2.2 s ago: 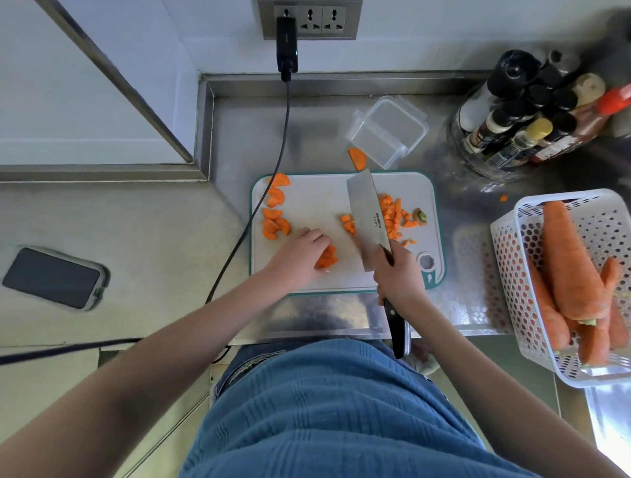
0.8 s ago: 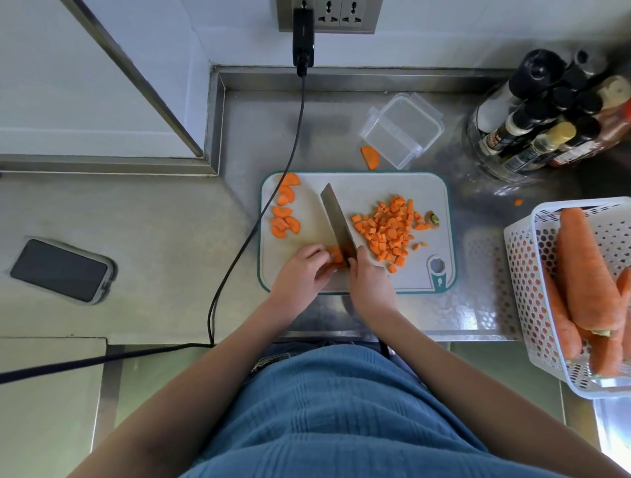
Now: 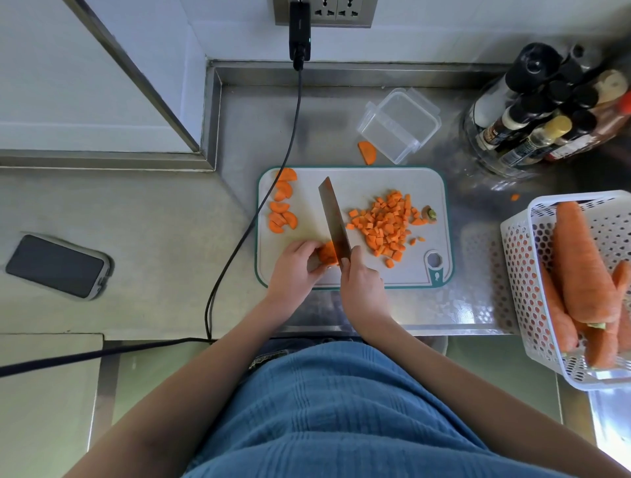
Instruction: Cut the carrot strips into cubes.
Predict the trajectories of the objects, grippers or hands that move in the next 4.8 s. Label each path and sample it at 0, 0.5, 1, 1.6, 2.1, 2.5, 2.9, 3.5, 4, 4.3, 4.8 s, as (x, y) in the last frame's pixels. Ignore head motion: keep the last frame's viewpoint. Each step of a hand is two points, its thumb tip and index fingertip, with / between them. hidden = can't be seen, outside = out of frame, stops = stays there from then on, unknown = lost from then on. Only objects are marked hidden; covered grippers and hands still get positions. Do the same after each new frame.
cleaver with black handle: (338, 233) (330, 230) (350, 228) (342, 230) (338, 229) (372, 230) (352, 242) (367, 258) (363, 251) (334, 258) (371, 243)
bunch of carrot strips: (327, 254) (327, 254) (338, 253) (334, 252) (336, 252) (345, 246) (346, 246) (347, 247) (348, 247) (346, 244) hidden
left hand: (329, 263)/(323, 246) (327, 265)/(323, 249) (332, 266)/(330, 245) (328, 259)/(327, 249) (335, 259)/(332, 246) (334, 244)/(333, 235) (357, 275)/(361, 253) (366, 258)/(355, 254) (325, 219)/(334, 206) (282, 234)/(286, 227) (275, 222)/(284, 200)
right hand: (347, 261)/(348, 264) (348, 267)/(346, 257) (354, 251)/(358, 249) (352, 261)/(352, 255) (351, 257)/(351, 249) (375, 249)/(377, 253) (384, 271)/(385, 240) (398, 302)/(394, 255) (377, 281)/(389, 262) (350, 273)/(354, 274) (384, 261)/(387, 268)

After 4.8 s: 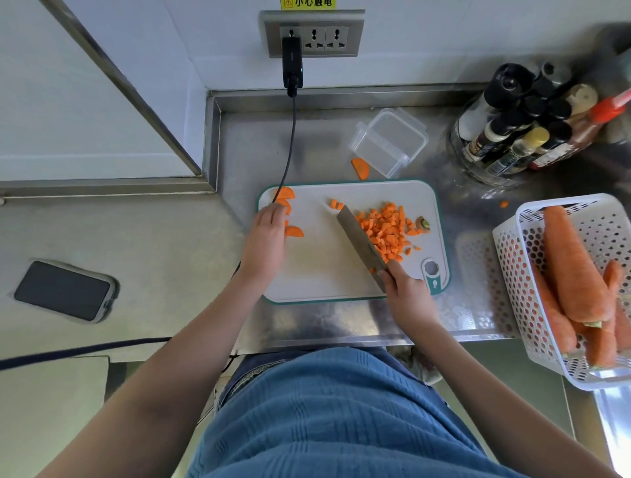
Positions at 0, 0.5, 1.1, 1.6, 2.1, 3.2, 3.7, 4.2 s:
stack of carrot slices and strips: (284, 200) (292, 210) (302, 222) (319, 269) (315, 265) (317, 263) (319, 261) (317, 272)
left hand: (275, 238)/(283, 217) (291, 226)/(292, 208) (302, 230)/(301, 220) (319, 281)/(320, 270) (318, 273)/(315, 242) (302, 241)/(299, 237) (316, 263)/(319, 239) (316, 284)/(312, 266)
right hand: (382, 271)/(386, 278) (377, 267)/(381, 275) (376, 265)/(379, 274) (375, 266)/(379, 274) (377, 267)/(380, 276) (378, 267)/(380, 276) (379, 269)/(380, 277) (371, 267)/(372, 272)

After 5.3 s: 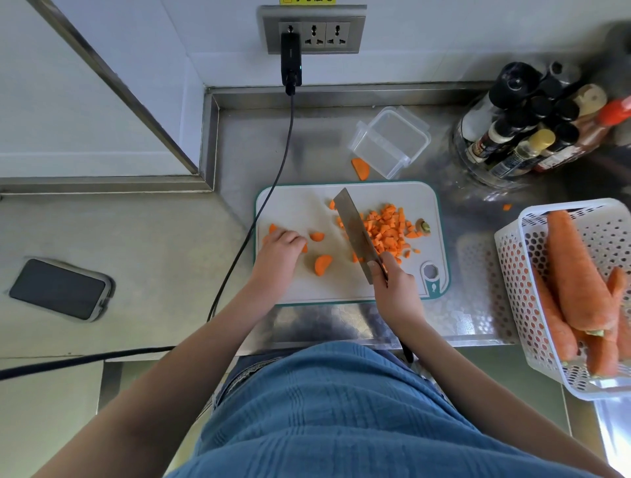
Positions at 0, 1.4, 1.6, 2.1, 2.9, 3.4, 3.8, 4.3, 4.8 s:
cleaver with black handle: (362, 244) (366, 249) (362, 248) (362, 251) (346, 246) (344, 247) (334, 243) (332, 247) (362, 241)
stack of carrot slices and strips: (322, 264) (328, 266) (330, 266) (335, 269) (333, 271) (331, 262) stops
left hand: (293, 256)/(301, 249) (330, 266)/(332, 258) (334, 270)/(331, 258) (328, 266)/(332, 270) (333, 265)/(333, 272) (311, 251)/(312, 242) (303, 239)/(305, 233) (308, 238)/(309, 234) (294, 237)/(294, 228)
right hand: (373, 262)/(372, 267) (375, 266)/(374, 275) (372, 266)/(372, 275) (368, 266)/(365, 278) (348, 266)/(348, 273) (348, 278)/(352, 266) (343, 276)/(341, 266) (339, 270)/(339, 269) (366, 259)/(364, 273)

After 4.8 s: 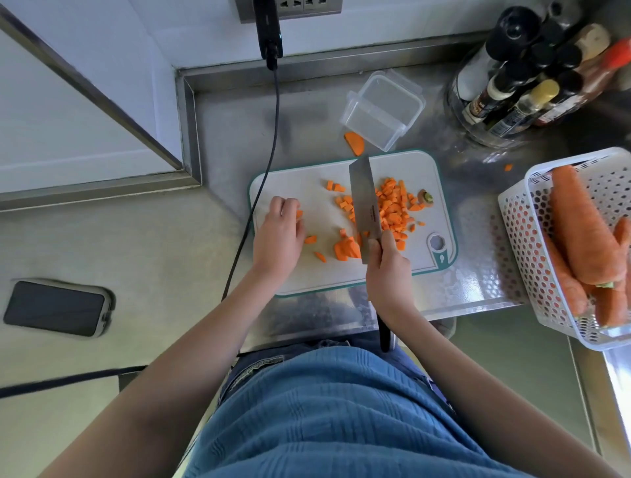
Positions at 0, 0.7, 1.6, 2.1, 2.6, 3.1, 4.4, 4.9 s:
cleaver with black handle: (368, 222) (359, 229) (353, 231) (359, 229) (361, 227) (375, 225) (367, 228) (378, 225)
stack of carrot slices and strips: (347, 248) (345, 250) (343, 248) (347, 245) (344, 248) (348, 241) (332, 253) (331, 254)
left hand: (295, 225)/(294, 216) (332, 248)/(336, 242) (345, 254)/(345, 247) (344, 250)/(339, 245) (342, 261)/(337, 246) (349, 250)/(346, 233) (340, 267)/(333, 237) (346, 257)/(350, 253)
right hand: (374, 240)/(373, 254) (365, 250)/(366, 255) (359, 252)/(359, 259) (367, 249)/(365, 253) (369, 249)/(370, 254) (382, 245)/(384, 256) (378, 251)/(380, 258) (386, 251)/(389, 261)

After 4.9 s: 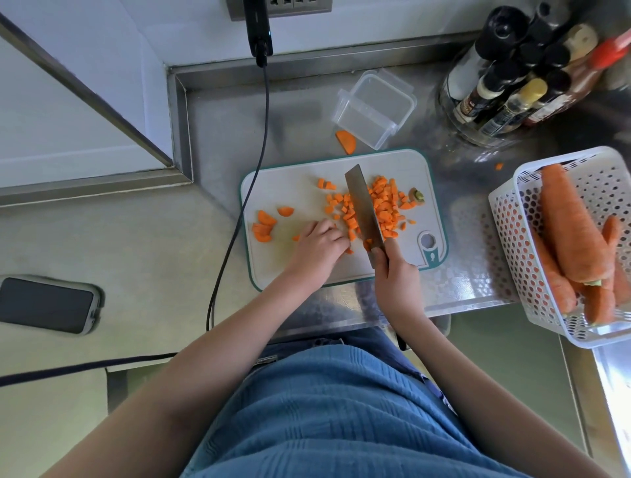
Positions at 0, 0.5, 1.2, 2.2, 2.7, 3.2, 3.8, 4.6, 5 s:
cleaver with black handle: (368, 223) (356, 226) (330, 229) (317, 221) (318, 231) (313, 238) (323, 234) (310, 233) (332, 220)
stack of carrot slices and strips: (319, 251) (317, 251) (316, 249) (316, 251) (315, 259) (310, 261) (314, 258) (306, 260) (314, 250)
left hand: (337, 255)/(341, 251) (299, 262)/(313, 242) (321, 258)/(316, 225) (314, 262)/(311, 241) (319, 270)/(302, 254) (311, 274)/(299, 259) (317, 266)/(309, 250) (302, 270)/(301, 254) (279, 224)/(279, 203)
right hand: (376, 249)/(379, 259) (368, 248)/(369, 257) (341, 249)/(341, 253) (331, 243)/(333, 234) (334, 253)/(340, 258) (333, 258)/(337, 252) (340, 256)/(344, 261) (326, 259)/(328, 242) (342, 246)/(344, 252)

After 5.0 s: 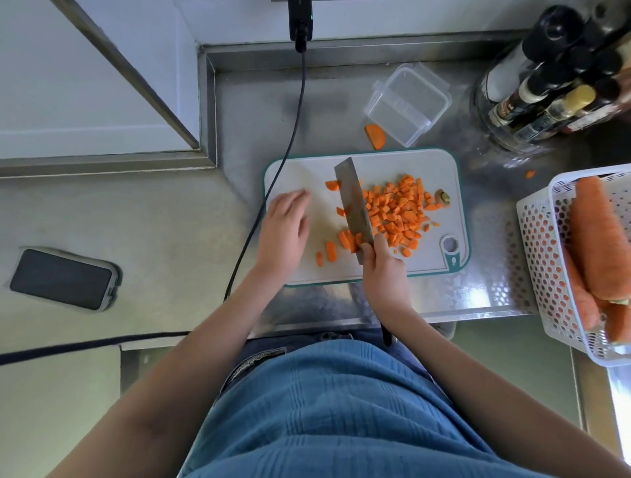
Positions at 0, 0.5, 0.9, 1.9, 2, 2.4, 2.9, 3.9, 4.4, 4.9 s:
cleaver with black handle: (357, 217) (362, 216) (347, 225) (367, 221) (368, 224) (412, 216) (412, 226) (394, 232) (355, 236) (350, 229)
stack of carrot slices and strips: (338, 245) (338, 245) (338, 245) (351, 250) (346, 248) (345, 245) (351, 255) (330, 250) stops
left hand: (301, 217)/(303, 195) (307, 190)/(304, 183) (315, 236)/(318, 233) (335, 262)/(349, 236) (330, 261)/(342, 237) (320, 258)/(341, 221) (337, 260)/(359, 244) (304, 238)/(319, 213) (317, 248)/(323, 215) (333, 263)/(327, 230)
right hand: (365, 244)/(366, 250) (372, 243)/(373, 254) (360, 248)/(363, 254) (373, 236)/(368, 249) (377, 234)/(372, 247) (422, 226)/(411, 235) (421, 238)/(414, 250) (403, 244)/(397, 255) (363, 254)/(364, 267) (353, 250)/(357, 263)

